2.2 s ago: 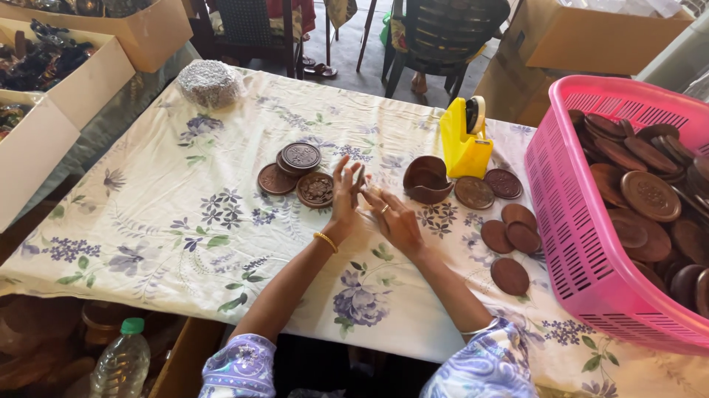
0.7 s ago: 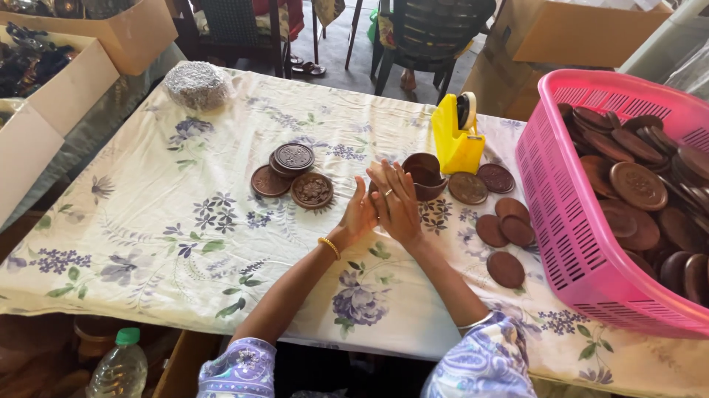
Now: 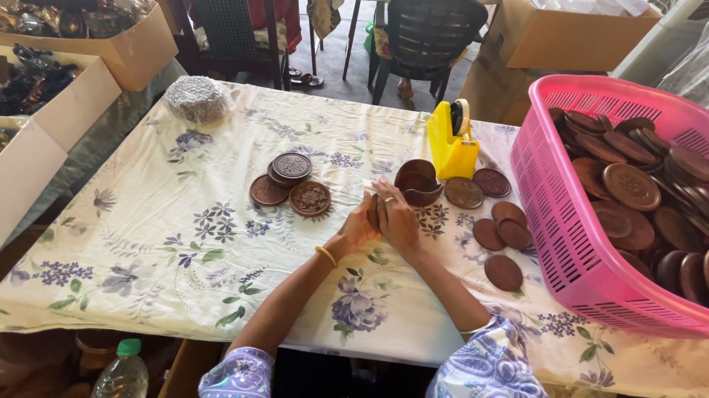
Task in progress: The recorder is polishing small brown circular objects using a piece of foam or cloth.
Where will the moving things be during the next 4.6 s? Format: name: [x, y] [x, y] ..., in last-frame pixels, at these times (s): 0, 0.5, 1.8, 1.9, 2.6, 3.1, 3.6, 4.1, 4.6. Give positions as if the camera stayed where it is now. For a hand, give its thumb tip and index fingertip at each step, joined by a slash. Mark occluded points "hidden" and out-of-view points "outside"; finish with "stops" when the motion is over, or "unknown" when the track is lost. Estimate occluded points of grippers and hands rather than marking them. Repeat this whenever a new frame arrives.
small beige polishing cloth: [369, 187] [364, 180] [386, 203] [391, 203] [390, 182] [383, 183] [390, 193] [386, 179] [386, 179]
left hand: [364, 190]/[389, 195] [361, 188]/[377, 199] [386, 215]/[385, 198] [385, 223]/[386, 199] [382, 208]/[381, 198] [378, 210]/[381, 193] [377, 205]/[373, 202] [381, 209]/[380, 202] [381, 208]/[379, 201]
right hand: [380, 198]/[375, 183] [371, 197]/[363, 179] [392, 188]/[390, 183] [401, 182]/[397, 182] [401, 189]/[395, 182] [387, 190]/[384, 174] [391, 194]/[396, 179] [391, 199]/[391, 175] [389, 195]/[392, 174]

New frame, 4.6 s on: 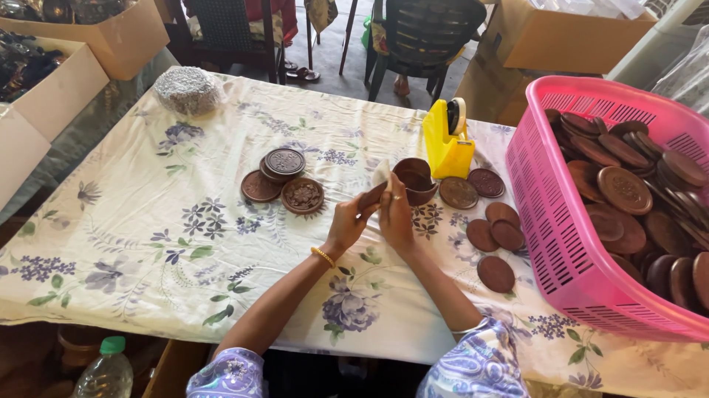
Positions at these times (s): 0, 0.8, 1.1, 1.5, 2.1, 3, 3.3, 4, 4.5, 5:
brown round wooden coaster: [373, 196] [369, 205] [366, 198] [375, 203] [366, 199] [370, 203] [375, 198] [356, 176] [364, 204] [378, 197]
small beige polishing cloth: [382, 175] [375, 182] [376, 179] [385, 180] [376, 191] [377, 212] [384, 199] [363, 186] [362, 188] [387, 180]
left hand: [377, 204]/[375, 197] [379, 210]/[380, 197] [362, 189]/[374, 191] [362, 189]/[379, 201] [354, 184]/[373, 194] [365, 189]/[379, 201] [366, 191]/[382, 197] [332, 178]/[356, 176] [366, 215]/[371, 213] [379, 202]/[379, 190]
right hand: [386, 191]/[389, 170] [381, 195]/[373, 176] [379, 193]/[377, 179] [384, 192]/[384, 178] [372, 195]/[375, 181] [378, 193]/[381, 181] [387, 188]/[392, 175] [364, 204]/[363, 191] [370, 205]/[356, 189] [397, 188]/[395, 178]

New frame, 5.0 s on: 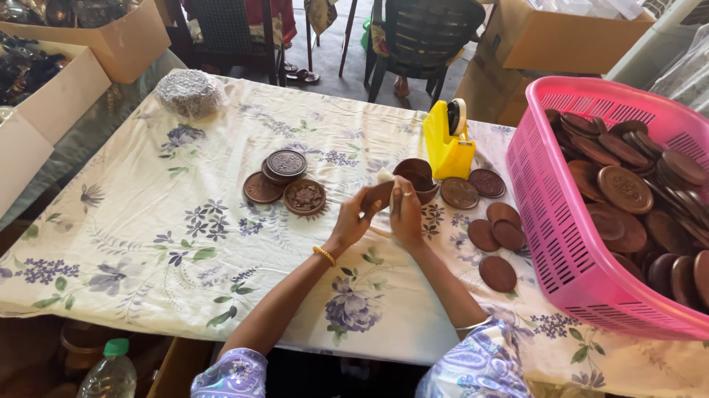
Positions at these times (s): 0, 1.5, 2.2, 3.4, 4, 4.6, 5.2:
brown round wooden coaster: [378, 196] [373, 201] [346, 178] [372, 205] [375, 201] [363, 190] [353, 187]
small beige polishing cloth: [387, 179] [376, 185] [380, 193] [381, 178] [385, 190] [375, 178] [372, 195]
left hand: [379, 201]/[379, 189] [379, 206]/[379, 197] [329, 174]/[340, 169] [361, 187]/[382, 202] [369, 187]/[381, 188] [351, 182]/[367, 185] [346, 181]/[337, 162]
right hand: [397, 187]/[395, 177] [384, 193]/[380, 176] [381, 189]/[385, 179] [377, 194]/[375, 180] [387, 183]/[383, 167] [378, 195]/[368, 171] [379, 190]/[377, 174]

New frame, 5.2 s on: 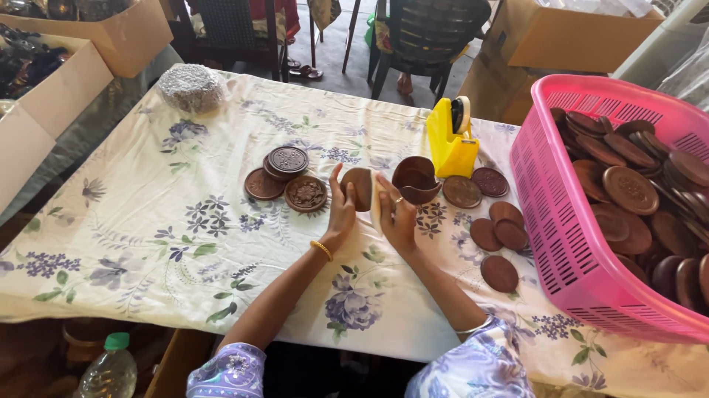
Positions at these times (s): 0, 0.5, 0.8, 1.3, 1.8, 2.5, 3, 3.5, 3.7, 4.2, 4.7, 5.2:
brown round wooden coaster: [357, 188] [364, 196] [367, 193] [380, 200] [372, 200] [382, 185] [357, 181] [372, 192] [371, 196] [354, 176] [430, 169] [428, 175]
small beige polishing cloth: [376, 197] [371, 191] [377, 186] [392, 180] [382, 181] [368, 192] [373, 196] [390, 180] [380, 184] [370, 202] [381, 208] [369, 199]
left hand: [350, 182]/[341, 163] [352, 180]/[383, 179] [355, 182]/[383, 180] [367, 189]/[390, 188] [359, 187]/[384, 187] [356, 183]/[383, 184] [335, 175]/[364, 170] [357, 179]/[379, 170] [360, 182]/[380, 179] [351, 176]/[357, 171] [430, 159]/[418, 145] [424, 169]/[417, 154]
right hand: [383, 192]/[381, 175] [376, 188]/[372, 174] [378, 190]/[377, 174] [397, 190]/[393, 169] [384, 185]/[385, 168] [368, 199]/[365, 182] [373, 201]/[370, 186] [394, 189]/[389, 176] [381, 193]/[380, 182] [379, 210]/[369, 201] [385, 215]/[379, 210] [377, 215]/[374, 208]

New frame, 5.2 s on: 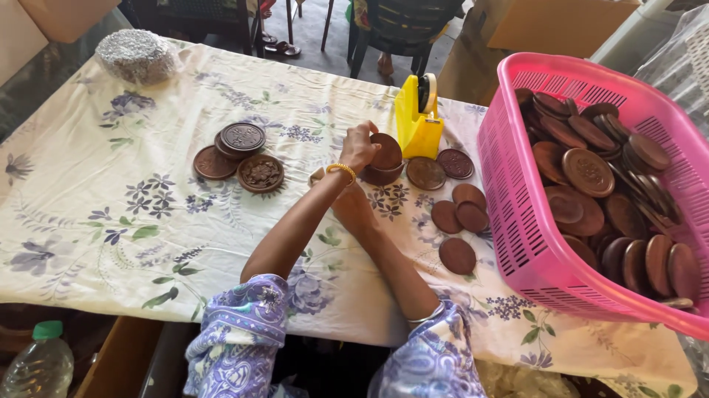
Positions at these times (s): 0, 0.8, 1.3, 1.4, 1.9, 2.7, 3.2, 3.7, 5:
small beige polishing cloth: [317, 177] [316, 180] [316, 183] [318, 180] [333, 165] [332, 151] [330, 153] [320, 157] [324, 150]
dark carved wooden coaster: [243, 137] [243, 137] [248, 138] [245, 134] [336, 164] [331, 173] [326, 167] [320, 157] [316, 162]
left hand: [380, 146]/[374, 130] [339, 143]/[348, 135] [268, 145]/[237, 126] [260, 136]/[225, 122] [322, 158]/[348, 157] [313, 163]/[340, 163] [307, 163]/[332, 158] [300, 158]/[334, 154] [297, 160]/[327, 155]
right hand: [326, 193]/[322, 186] [334, 198]/[329, 193] [326, 195]/[316, 187] [329, 193]/[319, 184] [330, 167]/[333, 157] [331, 166]/[321, 147] [313, 182]/[329, 147] [310, 188]/[320, 152] [316, 177]/[316, 148]

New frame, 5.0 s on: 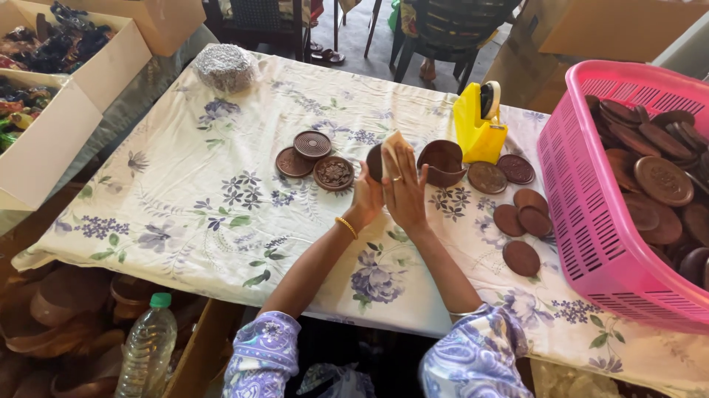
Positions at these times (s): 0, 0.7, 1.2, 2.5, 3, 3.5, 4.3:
dark carved wooden coaster: [377, 163] [394, 153] hidden [377, 165] [389, 174] [400, 183] [392, 185]
left hand: [362, 160]/[389, 156] [368, 160]/[395, 159] [375, 159]/[402, 158] [362, 153]/[383, 150] [386, 161]/[392, 153] [398, 196]/[405, 167] [389, 192]/[396, 175]
right hand: [385, 176]/[385, 148] [383, 181]/[384, 153] [382, 177]/[383, 150] [385, 180]/[389, 151] [378, 176]/[381, 154] [417, 161]/[414, 150] [394, 172]/[389, 154]

